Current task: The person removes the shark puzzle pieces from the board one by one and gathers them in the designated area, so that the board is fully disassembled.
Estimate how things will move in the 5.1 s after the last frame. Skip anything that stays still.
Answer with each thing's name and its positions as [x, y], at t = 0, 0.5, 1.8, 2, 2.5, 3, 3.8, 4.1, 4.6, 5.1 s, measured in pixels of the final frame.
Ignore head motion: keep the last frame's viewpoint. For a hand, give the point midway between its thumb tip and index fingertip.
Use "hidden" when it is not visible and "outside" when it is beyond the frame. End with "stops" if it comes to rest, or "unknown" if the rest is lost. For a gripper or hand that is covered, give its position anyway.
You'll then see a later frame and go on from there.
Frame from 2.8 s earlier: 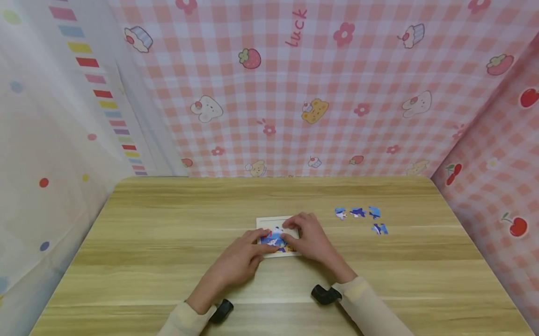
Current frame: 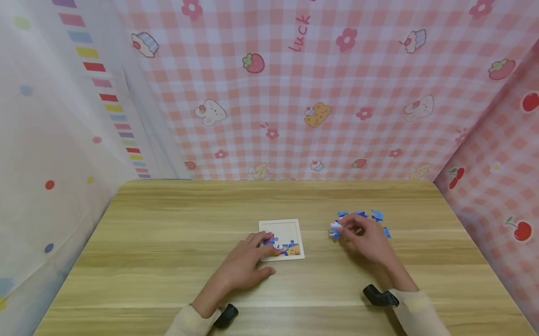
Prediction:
white and blue puzzle piece: [336, 230] [362, 231] stops
left hand: [276, 256] [276, 257] [277, 256] [276, 255] [270, 247] [263, 235] unknown
right hand: [334, 225] [359, 226] [361, 224] [355, 221] [331, 221] [299, 227] [272, 234] stops

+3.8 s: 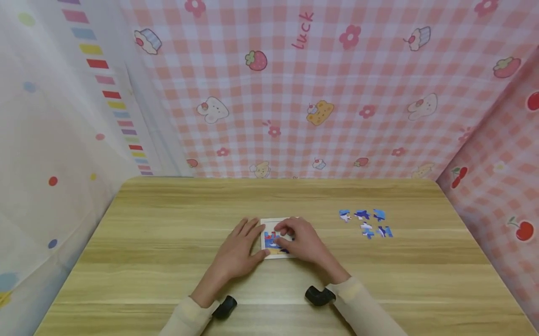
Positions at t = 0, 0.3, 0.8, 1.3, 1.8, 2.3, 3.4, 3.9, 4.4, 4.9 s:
red and blue puzzle piece: [270, 237] [271, 238] [271, 237] [274, 236] [296, 232] [315, 229] [348, 228] stops
right hand: [274, 232] [274, 233] [274, 232] [277, 231] [297, 228] [316, 225] [348, 224] [347, 223] [342, 221] [324, 224]

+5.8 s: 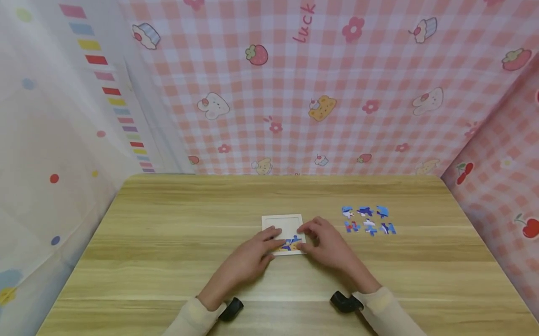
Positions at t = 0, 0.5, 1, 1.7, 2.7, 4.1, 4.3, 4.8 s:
orange and blue corner puzzle piece: [296, 243] [296, 243] [296, 243] [302, 241] [347, 233] [394, 243] stops
right hand: [295, 236] [294, 239] [295, 236] [300, 236] [345, 229] [388, 238] [388, 238] [385, 233]

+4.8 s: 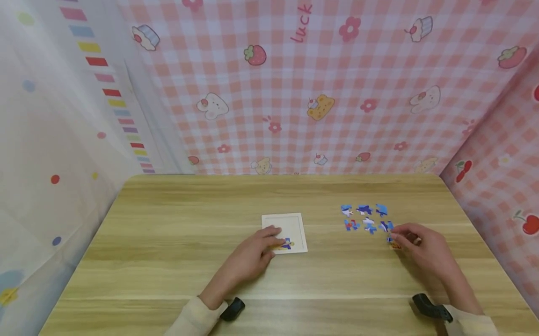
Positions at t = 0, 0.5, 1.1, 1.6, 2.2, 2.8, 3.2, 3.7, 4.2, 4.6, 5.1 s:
blue and yellow edge puzzle piece with fin: [287, 244] [287, 244] [287, 244] [286, 245] [286, 244] [287, 242] [299, 233] [326, 232] [356, 232] [374, 239] [375, 241]
right hand: [384, 231] [350, 229] [311, 233] [288, 238] [285, 239] [288, 237] [300, 229] [325, 229] [355, 231] [372, 234] [373, 235]

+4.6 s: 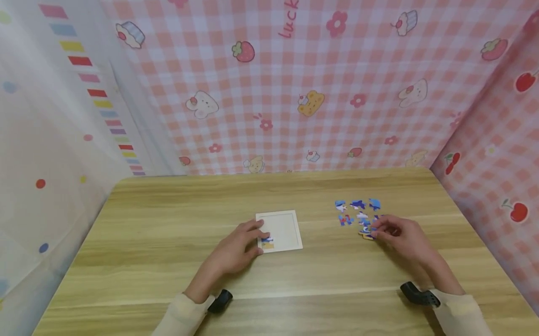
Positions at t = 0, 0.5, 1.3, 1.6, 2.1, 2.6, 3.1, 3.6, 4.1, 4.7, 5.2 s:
yellow and blue corner puzzle piece: [268, 244] [268, 244] [268, 244] [268, 244] [268, 244] [268, 244] [266, 244] [266, 241] [266, 243] [278, 238] [304, 233]
right hand: [366, 228] [367, 230] [364, 227] [345, 227] [309, 227] [281, 231] [270, 240] [268, 240] [267, 239] [279, 233] [303, 229]

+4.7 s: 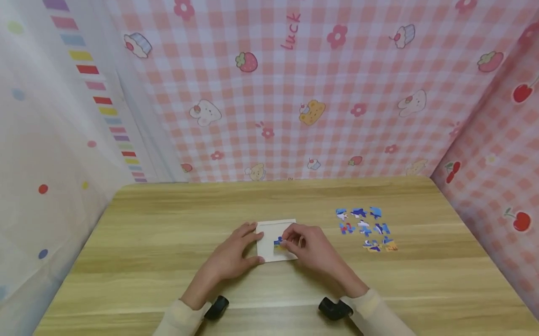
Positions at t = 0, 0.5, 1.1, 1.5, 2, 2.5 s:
yellow and blue corner puzzle piece: [280, 245] [305, 240] [334, 239] [350, 239] [354, 244] [353, 246]
right hand: [280, 240] [304, 236] [332, 235] [347, 235] [351, 238] [350, 239]

